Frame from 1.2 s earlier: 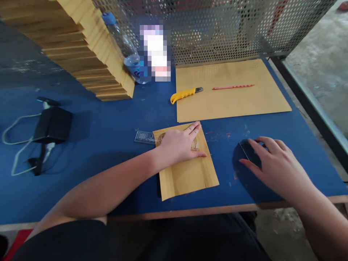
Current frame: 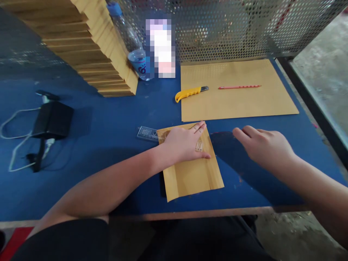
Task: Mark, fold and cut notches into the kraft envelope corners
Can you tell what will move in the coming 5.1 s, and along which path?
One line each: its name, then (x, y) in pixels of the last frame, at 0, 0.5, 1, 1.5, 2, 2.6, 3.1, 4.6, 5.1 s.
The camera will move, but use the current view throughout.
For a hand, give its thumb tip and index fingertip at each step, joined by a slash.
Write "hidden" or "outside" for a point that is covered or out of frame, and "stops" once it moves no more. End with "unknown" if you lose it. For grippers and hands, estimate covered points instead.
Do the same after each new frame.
clear plastic protractor: (238, 143) (212, 135) (210, 131) (208, 126) (214, 141) (217, 145) hidden (224, 183) (223, 178)
left hand: (211, 157)/(204, 124) (212, 157)/(203, 125) (210, 156)/(202, 131) (211, 156)/(202, 130) (208, 154)/(206, 126) stops
right hand: (249, 137)/(239, 138) (219, 135)/(214, 133) (217, 130)/(214, 130) (215, 132)/(210, 127) (226, 152)/(215, 149) (230, 154)/(216, 152) (231, 159)/(218, 152) (239, 194)/(230, 197) (234, 186)/(224, 185)

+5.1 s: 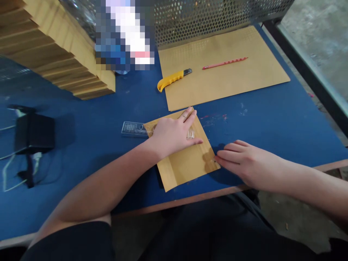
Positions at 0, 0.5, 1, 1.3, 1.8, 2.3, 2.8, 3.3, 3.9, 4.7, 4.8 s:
clear plastic ruler: (158, 132) (158, 132) (159, 132) (157, 130) (157, 130) (154, 129) (155, 130) (156, 129) (156, 130) (174, 158) (174, 158)
clear plastic protractor: (217, 159) (223, 161) (231, 129) (235, 113) (234, 107) stops
left hand: (203, 140)/(194, 111) (203, 140)/(193, 111) (201, 138)/(193, 111) (199, 140)/(194, 118) (187, 163)/(187, 138) (188, 162)/(181, 141) (187, 164)/(182, 139) (186, 164)/(181, 139) (187, 163)/(183, 139) (201, 174)/(205, 149) (203, 174)/(204, 150)
right hand: (229, 164)/(220, 166) (238, 165)/(223, 166) (243, 138)/(224, 130) (223, 128)/(222, 105) (201, 164)/(189, 140) (203, 169)/(198, 153) (212, 167)/(210, 149) (216, 157)/(213, 144) (220, 140)/(207, 142) (211, 131)/(197, 125) (210, 133)/(202, 130)

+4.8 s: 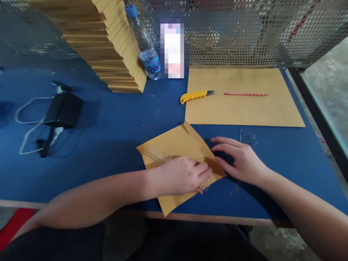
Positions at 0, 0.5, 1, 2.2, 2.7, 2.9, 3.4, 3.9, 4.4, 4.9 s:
folded kraft envelope sheet: (179, 165) (184, 165) (181, 171) (181, 164) (179, 164) (179, 164) (179, 165) (179, 167) (179, 165) (180, 156)
clear plastic ruler: (176, 169) (164, 153) (178, 154) (215, 143) (216, 139) (212, 142) (215, 143) (214, 145) (215, 144) (216, 147)
left hand: (200, 193)/(207, 170) (185, 160)/(197, 144) (197, 158)/(206, 148) (193, 140)/(201, 134) (191, 134)/(199, 127) (189, 133)/(199, 128) (192, 138)/(193, 142) (198, 148)/(199, 142) (195, 149)/(199, 143) (194, 147)/(197, 146)
right hand: (217, 157)/(211, 151) (216, 141)/(207, 138) (212, 152)/(205, 151) (235, 143)/(231, 144) (233, 143)/(222, 136) (231, 151)/(219, 151) (236, 148)/(223, 146) (233, 147)/(226, 145) (231, 148)/(224, 145) (229, 151)/(222, 148)

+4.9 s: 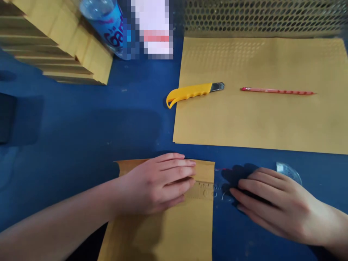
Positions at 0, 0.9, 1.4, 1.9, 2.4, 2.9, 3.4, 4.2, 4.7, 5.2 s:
folded kraft envelope sheet: (160, 216) (162, 216) (161, 217) (162, 217) (162, 218) (161, 219) (160, 218) (160, 222) (160, 227) (160, 216)
left hand: (186, 191)/(192, 186) (187, 191)/(193, 184) (187, 190)/(194, 183) (186, 189)/(195, 182) (185, 189)/(195, 181) (184, 188)/(194, 182) (185, 188)/(194, 183) (184, 199)/(200, 189) (196, 218)/(200, 196) (195, 227)/(200, 193)
right hand: (244, 199)/(233, 193) (244, 197)/(233, 188) (243, 196)/(232, 186) (243, 196)/(233, 187) (243, 195)/(232, 186) (242, 195)/(231, 186) (242, 195)/(231, 185) (242, 196)/(231, 188) (243, 204)/(232, 190) unknown

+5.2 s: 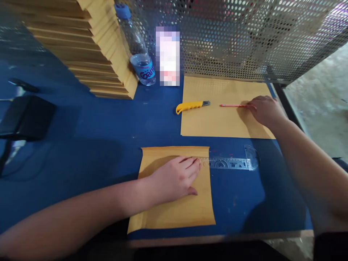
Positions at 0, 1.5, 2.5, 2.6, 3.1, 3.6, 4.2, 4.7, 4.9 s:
clear plastic ruler: (216, 163) (210, 164) (209, 163) (209, 164) (213, 167) stops
red pencil: hidden (242, 152) (234, 165) (236, 158) (240, 153) (238, 162) (233, 165) stops
left hand: (199, 192)/(200, 167) (198, 190)/(199, 169) (194, 184)/(200, 168) (193, 186)/(201, 169) (198, 193)/(199, 173) stops

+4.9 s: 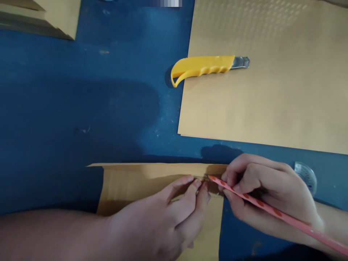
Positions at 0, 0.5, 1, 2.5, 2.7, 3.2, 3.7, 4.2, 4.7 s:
red pencil: (279, 214) (277, 212) (275, 211) (270, 207) (270, 203) stops
left hand: (197, 232)/(207, 201) (195, 230)/(207, 201) (194, 229)/(208, 202) (192, 227)/(209, 202) (191, 225)/(209, 202) (191, 222)/(209, 201) (193, 224)/(209, 200) (191, 221)/(209, 201) (193, 226)/(209, 201)
right hand: (229, 187)/(241, 200) (230, 186)/(243, 202) (229, 185)/(242, 200) (228, 183)/(242, 199) (232, 183)/(240, 196) (234, 186)/(246, 201) (235, 185)/(248, 199) stops

